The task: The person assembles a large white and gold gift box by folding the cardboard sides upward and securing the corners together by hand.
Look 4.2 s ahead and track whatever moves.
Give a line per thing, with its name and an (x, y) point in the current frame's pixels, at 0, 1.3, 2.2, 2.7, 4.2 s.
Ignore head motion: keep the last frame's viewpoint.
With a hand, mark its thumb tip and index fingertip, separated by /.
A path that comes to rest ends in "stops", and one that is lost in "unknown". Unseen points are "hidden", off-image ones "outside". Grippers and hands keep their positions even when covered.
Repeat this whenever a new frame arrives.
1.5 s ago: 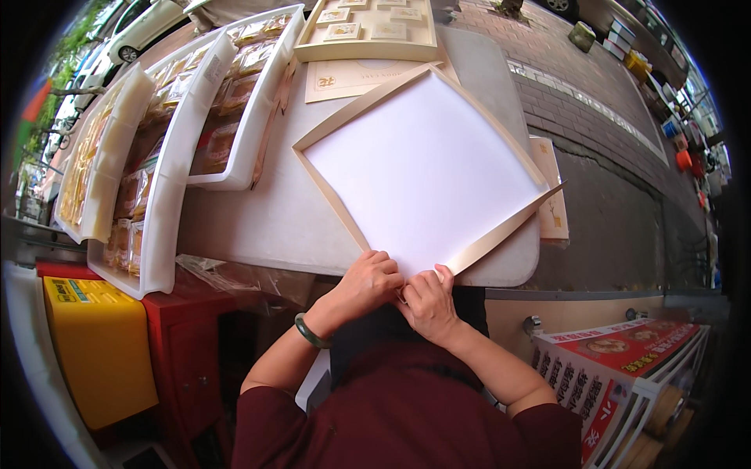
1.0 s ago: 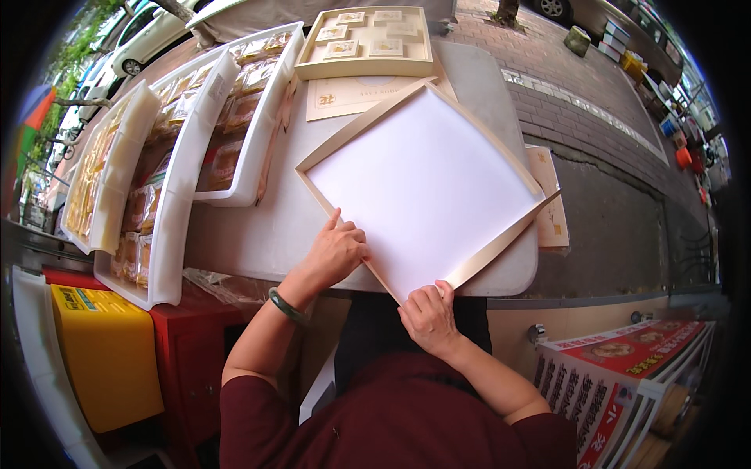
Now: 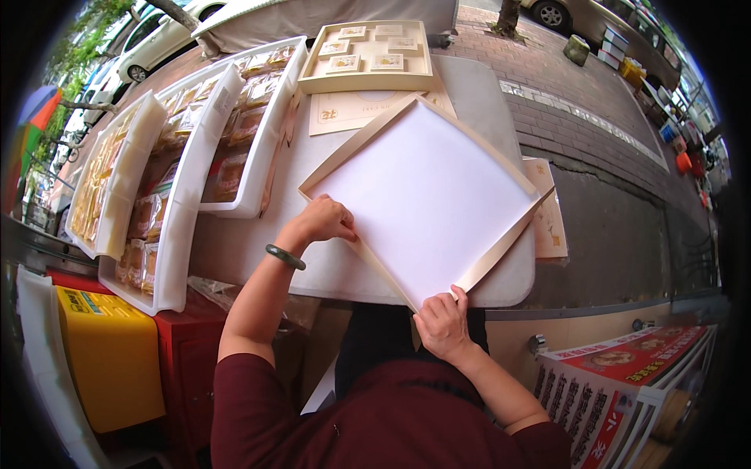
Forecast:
left hand: (353, 239)/(348, 232) (324, 220)/(325, 215) (312, 198)/(311, 203) (304, 184)/(302, 187) (303, 185)/(304, 186)

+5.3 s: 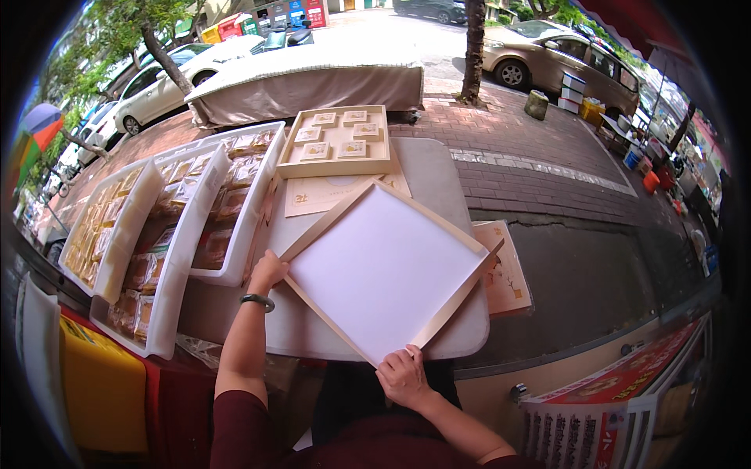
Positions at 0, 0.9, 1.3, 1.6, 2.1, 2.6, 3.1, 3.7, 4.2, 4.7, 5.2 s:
left hand: (283, 264)/(272, 260) (264, 254)/(268, 243) (290, 270)/(289, 272) (294, 267)/(290, 272) (302, 267)/(298, 268) (292, 256)/(290, 253) (296, 253)/(298, 255) (296, 251)/(299, 254) (296, 253)/(297, 255) (300, 267)/(298, 269) (310, 288)/(308, 291)

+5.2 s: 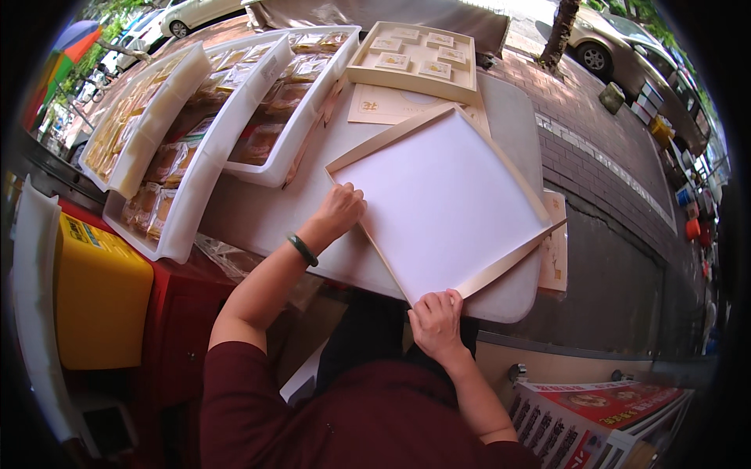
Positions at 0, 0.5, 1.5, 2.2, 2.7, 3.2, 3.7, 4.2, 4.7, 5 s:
large white and gold cardboard gift box: (439, 205) (439, 204) (438, 206) (426, 214) (426, 218) (426, 220) (428, 221) stops
left hand: (354, 205)/(350, 208) (388, 267)/(384, 270) (407, 314)/(415, 298) (378, 307)/(384, 302) (366, 305)/(373, 299) (359, 304)/(368, 297) (395, 305)/(403, 296) stops

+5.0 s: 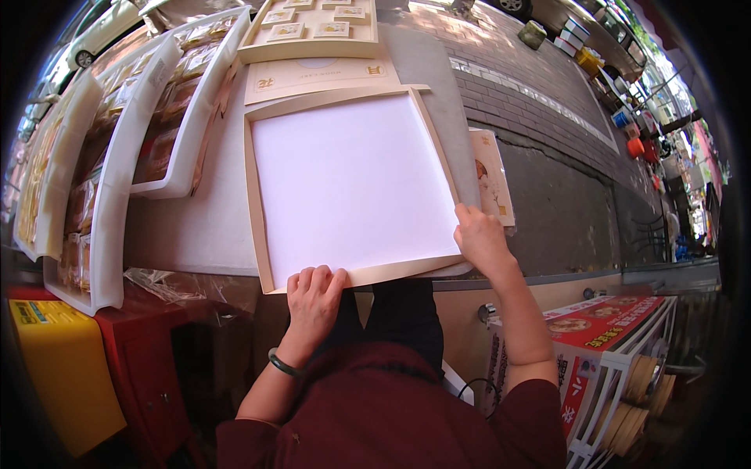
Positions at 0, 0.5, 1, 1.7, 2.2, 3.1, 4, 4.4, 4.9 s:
left hand: (336, 283)/(342, 271) (324, 280)/(331, 267) (323, 279)/(330, 266) (363, 277)/(379, 258) (358, 276)/(374, 259) (368, 276)/(381, 263) stops
right hand: (457, 225)/(464, 220) (449, 264)/(447, 252) (444, 255)/(445, 254) (454, 260)/(453, 246) (442, 239)/(440, 222) (450, 250)/(452, 239) (430, 260)/(431, 258) (425, 262)/(428, 259) (435, 279)/(430, 265)

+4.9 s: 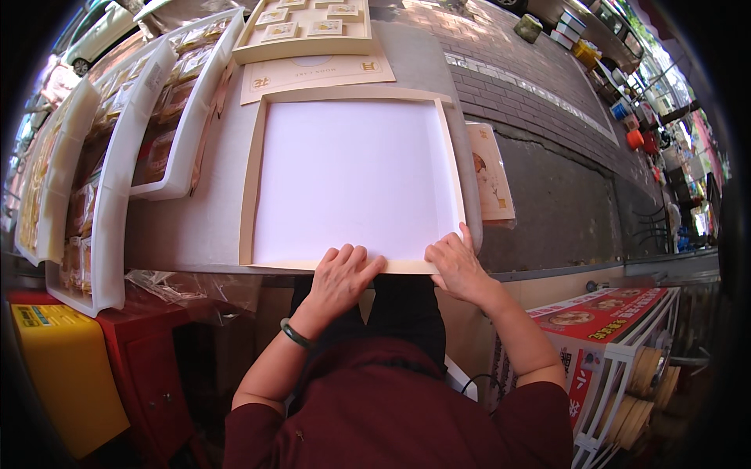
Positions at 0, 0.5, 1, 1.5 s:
left hand: (366, 269)/(379, 260) (364, 271)/(371, 266) (395, 273)/(401, 267) (399, 272)/(406, 262)
right hand: (435, 274)/(430, 259) (433, 271)/(430, 265) (460, 269)/(453, 257) (467, 277)/(462, 262)

